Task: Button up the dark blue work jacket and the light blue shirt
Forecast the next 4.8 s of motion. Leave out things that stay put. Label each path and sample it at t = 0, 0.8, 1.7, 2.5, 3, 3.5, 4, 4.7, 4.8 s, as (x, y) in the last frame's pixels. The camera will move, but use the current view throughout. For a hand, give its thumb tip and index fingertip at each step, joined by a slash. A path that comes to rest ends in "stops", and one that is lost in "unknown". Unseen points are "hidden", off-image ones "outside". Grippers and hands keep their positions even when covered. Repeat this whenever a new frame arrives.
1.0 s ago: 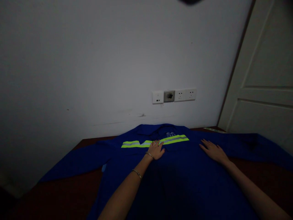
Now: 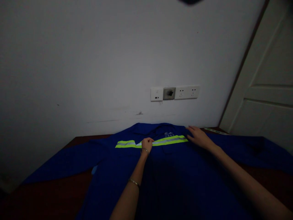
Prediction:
dark blue work jacket with reflective stripe: (153, 169) (154, 166) (151, 163) (151, 163) (151, 163) (151, 162) stops
left hand: (150, 141)/(154, 141) (151, 142)/(154, 142) (138, 124)/(136, 124) (141, 121)/(140, 117) (142, 124)/(144, 119) (136, 120)/(138, 120) (141, 117)/(140, 114) (151, 119)/(150, 118) (150, 118)/(149, 117)
right hand: (188, 136)/(186, 129) (155, 127)/(154, 123) (159, 117)/(162, 118) (157, 119)/(155, 115) (148, 122)/(153, 116) (155, 116)/(156, 116) (156, 113)/(156, 113) (167, 119)/(165, 116) (175, 122)/(172, 118)

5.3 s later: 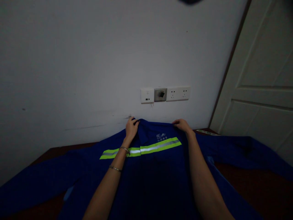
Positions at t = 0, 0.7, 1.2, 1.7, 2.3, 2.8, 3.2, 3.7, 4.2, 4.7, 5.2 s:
left hand: (139, 121)/(139, 120) (140, 122)/(141, 120) (139, 120)/(140, 119) (141, 121)/(142, 120) (133, 128)/(135, 123) (127, 133)/(126, 134) (126, 132)/(125, 133) (128, 124)/(129, 125) (127, 126)/(128, 127) (126, 126)/(124, 128) (126, 127)/(126, 129)
right hand: (174, 125)/(171, 124) (167, 131)/(166, 130) (153, 135)/(150, 135) (165, 132)/(164, 132) (144, 124)/(145, 124) (141, 126)/(146, 121) (143, 125)/(147, 122) (143, 124)/(147, 121) (152, 122)/(149, 119) (156, 124)/(156, 124) (157, 123)/(158, 124)

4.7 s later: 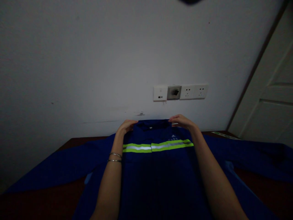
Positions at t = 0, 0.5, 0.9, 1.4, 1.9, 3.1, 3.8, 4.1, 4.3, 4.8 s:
left hand: (139, 122)/(136, 124) (138, 123)/(138, 125) (141, 128)/(142, 123) (140, 122)/(141, 122) (138, 121)/(140, 119) (139, 122)/(140, 122) (138, 120)/(139, 119) (136, 119)/(136, 119) stops
right hand: (169, 122)/(169, 122) (170, 121)/(171, 122) (168, 119)/(169, 121) (165, 117)/(164, 116) (162, 127)/(160, 122) (160, 123)/(160, 123) (141, 132)/(140, 132) (140, 135)/(141, 133) (139, 136)/(142, 130) (163, 125)/(161, 122)

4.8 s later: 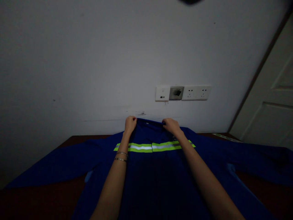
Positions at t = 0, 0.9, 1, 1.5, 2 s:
left hand: (137, 119)/(137, 119) (165, 133)/(164, 135) (165, 135)/(164, 135) (154, 126)/(152, 124) (140, 124)/(134, 120)
right hand: (164, 125)/(163, 122) (165, 119)/(165, 120) (165, 118)/(165, 119) (165, 120)/(164, 118) (164, 122)/(167, 119)

